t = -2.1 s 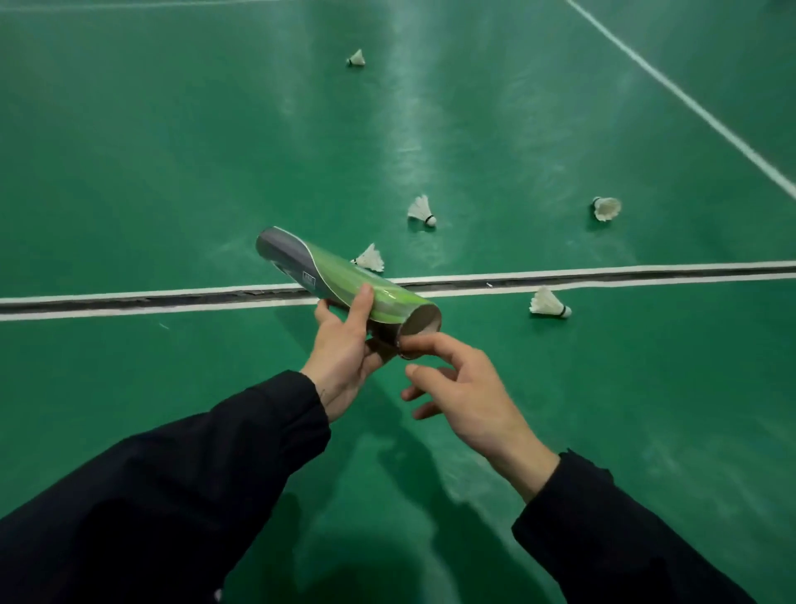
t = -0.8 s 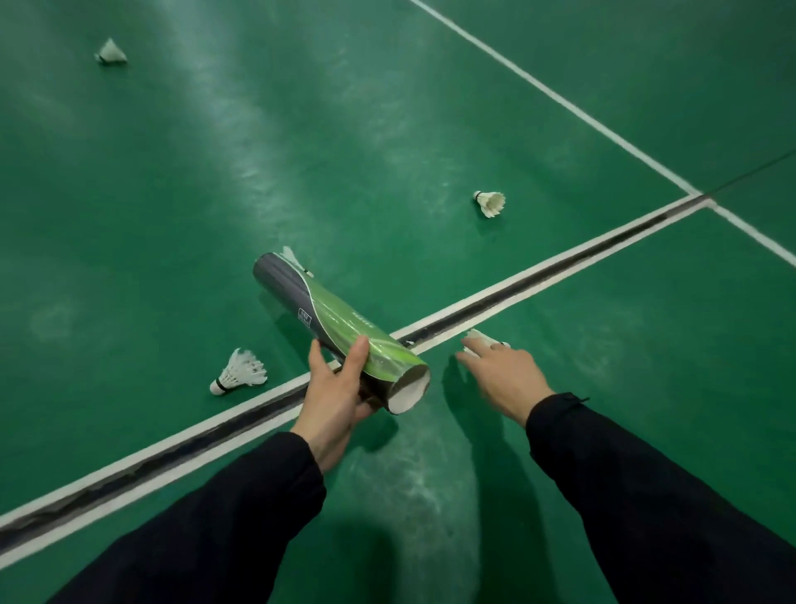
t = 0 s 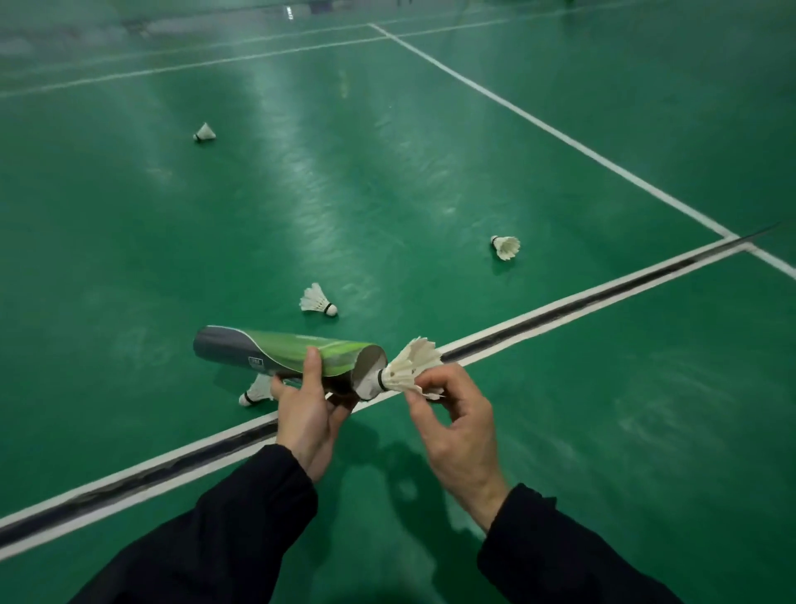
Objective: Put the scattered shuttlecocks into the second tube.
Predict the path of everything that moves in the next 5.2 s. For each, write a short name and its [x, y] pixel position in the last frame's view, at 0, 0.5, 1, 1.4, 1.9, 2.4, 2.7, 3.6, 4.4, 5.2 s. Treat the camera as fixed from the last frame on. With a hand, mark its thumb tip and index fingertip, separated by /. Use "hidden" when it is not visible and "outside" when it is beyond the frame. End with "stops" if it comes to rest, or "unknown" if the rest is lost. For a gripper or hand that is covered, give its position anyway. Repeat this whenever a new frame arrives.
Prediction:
green and black shuttlecock tube: [289, 356] [307, 349] [303, 353] [181, 367] [130, 412] [112, 441] [90, 456] [195, 413] [223, 400] [120, 408]
white shuttlecock: [257, 391] [257, 391] [257, 391] [257, 391] [257, 391] [257, 391] [243, 386] [297, 395] hidden hidden
left hand: [317, 351]/[294, 356] [336, 351]/[305, 349] [335, 358]/[300, 355] [221, 361]/[188, 367] [169, 406]/[126, 426] [144, 431]/[108, 456] [121, 446]/[80, 467] [224, 397]/[205, 421] [252, 396]/[229, 398] [156, 401]/[133, 406]
right hand: [409, 392]/[413, 390] [382, 430]/[352, 391] [361, 442]/[341, 406] [292, 404]/[282, 393] [261, 413]/[255, 398] [249, 390]/[256, 382] [235, 412]/[235, 395] [311, 418]/[296, 401] [308, 466]/[280, 456] [240, 429]/[222, 427]

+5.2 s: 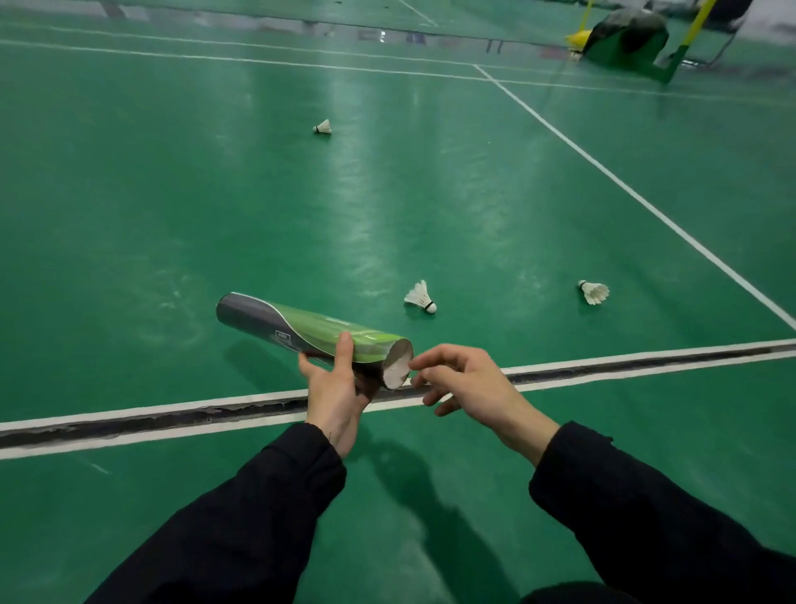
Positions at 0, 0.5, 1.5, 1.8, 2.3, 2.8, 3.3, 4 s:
green and black shuttlecock tube: [313, 336] [318, 327] [380, 289] [426, 287] [430, 276] [421, 278] [418, 282] [452, 245]
white shuttlecock: [420, 296] [420, 296] [467, 281] [508, 302] [490, 292] hidden hidden hidden
left hand: [351, 337]/[312, 338] [361, 376]/[317, 347] [408, 307]/[400, 317] [442, 282]/[451, 291] [451, 274]/[463, 284] [442, 278]/[456, 288] [446, 281]/[454, 299] [484, 244]/[489, 256]
right hand: [427, 376]/[414, 370] [423, 314]/[413, 308] [475, 287]/[475, 283] [515, 314]/[516, 307] [478, 319]/[460, 307] [467, 316]/[463, 323] [454, 326]/[438, 309] [513, 281]/[506, 269]

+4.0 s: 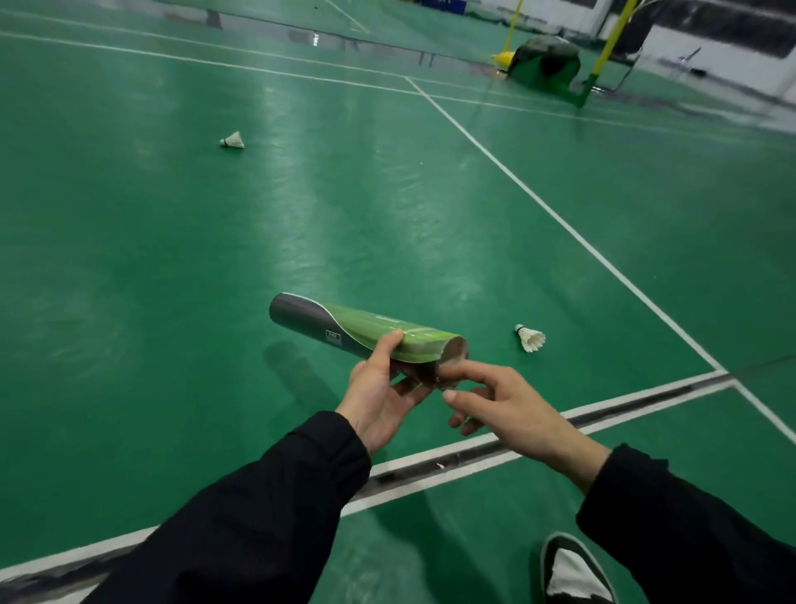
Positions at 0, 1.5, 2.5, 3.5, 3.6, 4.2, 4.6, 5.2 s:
green and black shuttlecock tube: [367, 335] [464, 309] [444, 253] outside outside outside outside outside
white shuttlecock: [530, 338] [542, 318] [518, 289] hidden hidden hidden hidden hidden
left hand: [406, 335]/[414, 346] [490, 311]/[485, 323] [478, 261]/[473, 274] outside outside outside outside outside
right hand: [443, 394]/[434, 380] [547, 323]/[550, 319] [501, 324]/[485, 285] outside outside outside outside outside

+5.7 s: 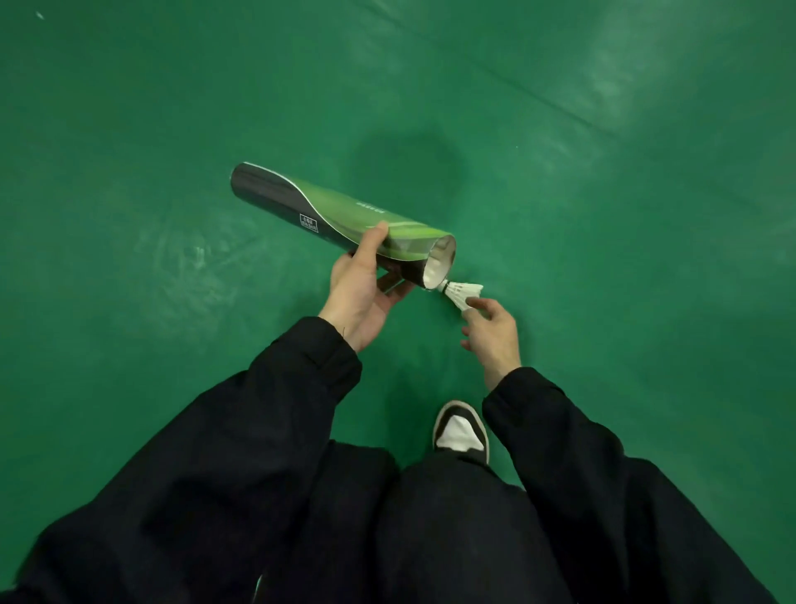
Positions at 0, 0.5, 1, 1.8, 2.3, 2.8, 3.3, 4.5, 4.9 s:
green and black shuttlecock tube: [343, 222] [327, 209] hidden hidden hidden hidden hidden hidden hidden
white shuttlecock: [461, 294] [485, 245] hidden hidden hidden hidden hidden hidden hidden
left hand: [386, 233]/[393, 245] [379, 211]/[383, 229] unknown
right hand: [468, 313]/[463, 303] [492, 261]/[520, 234] unknown

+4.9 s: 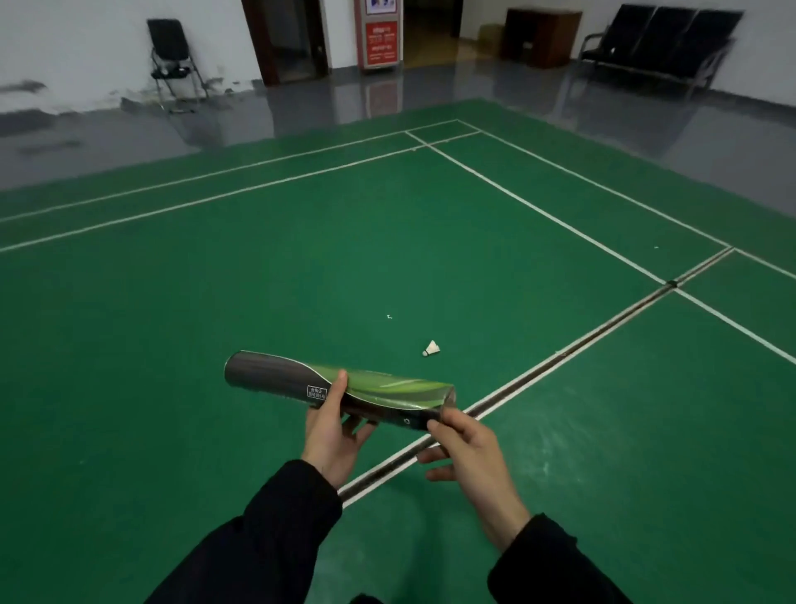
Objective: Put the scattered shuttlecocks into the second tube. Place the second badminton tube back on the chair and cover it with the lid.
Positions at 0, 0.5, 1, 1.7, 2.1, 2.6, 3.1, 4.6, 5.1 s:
green and black shuttlecock tube: [341, 389] [359, 287] [391, 274] [380, 323] [372, 332] [362, 288] [335, 209] [231, 175] [256, 134]
white shuttlecock: [430, 349] [430, 349] [430, 349] [430, 349] [426, 349] [412, 279] [393, 191] hidden hidden
left hand: [348, 377]/[353, 385] [367, 281]/[365, 298] [401, 274]/[399, 289] [390, 319]/[387, 328] [378, 324]/[374, 336] [367, 279]/[367, 293] [338, 198]/[343, 212] [234, 171]/[238, 188] [263, 129]/[264, 149]
right hand: [431, 428]/[419, 416] [415, 298]/[408, 293] [438, 280]/[434, 275] [431, 333]/[430, 333] [427, 346]/[428, 347] [411, 281]/[409, 279] [386, 203]/[376, 194] [280, 165]/[274, 163] [297, 123]/[295, 126]

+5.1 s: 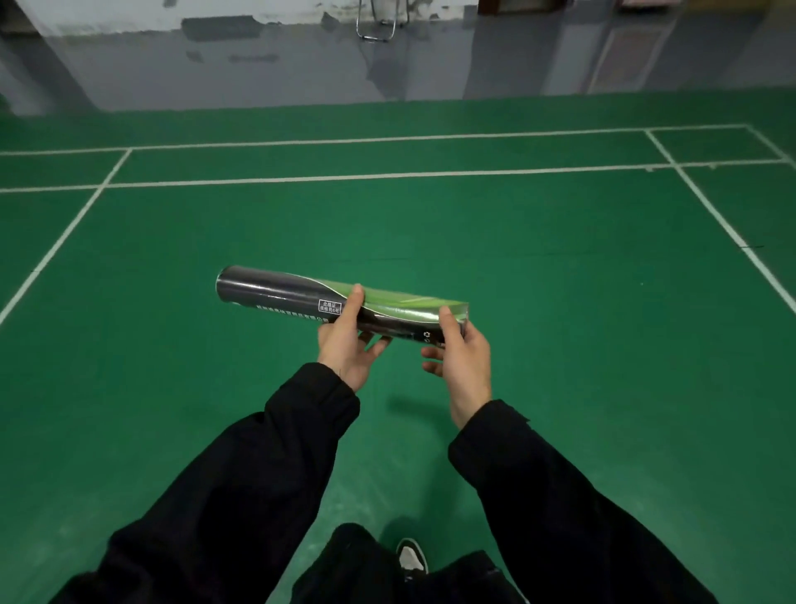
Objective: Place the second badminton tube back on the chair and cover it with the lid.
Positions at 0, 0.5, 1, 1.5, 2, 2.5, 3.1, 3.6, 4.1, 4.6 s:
green and black shuttlecock tube: [343, 304] [362, 157] [381, 89] [367, 26] outside outside outside outside outside outside
left hand: [364, 291]/[361, 308] [373, 155]/[372, 173] [390, 86]/[386, 105] [376, 23]/[371, 37] outside outside outside outside outside outside
right hand: [441, 312]/[433, 315] [438, 158]/[421, 169] [422, 84]/[433, 91] [381, 30]/[388, 30] outside outside outside outside outside outside

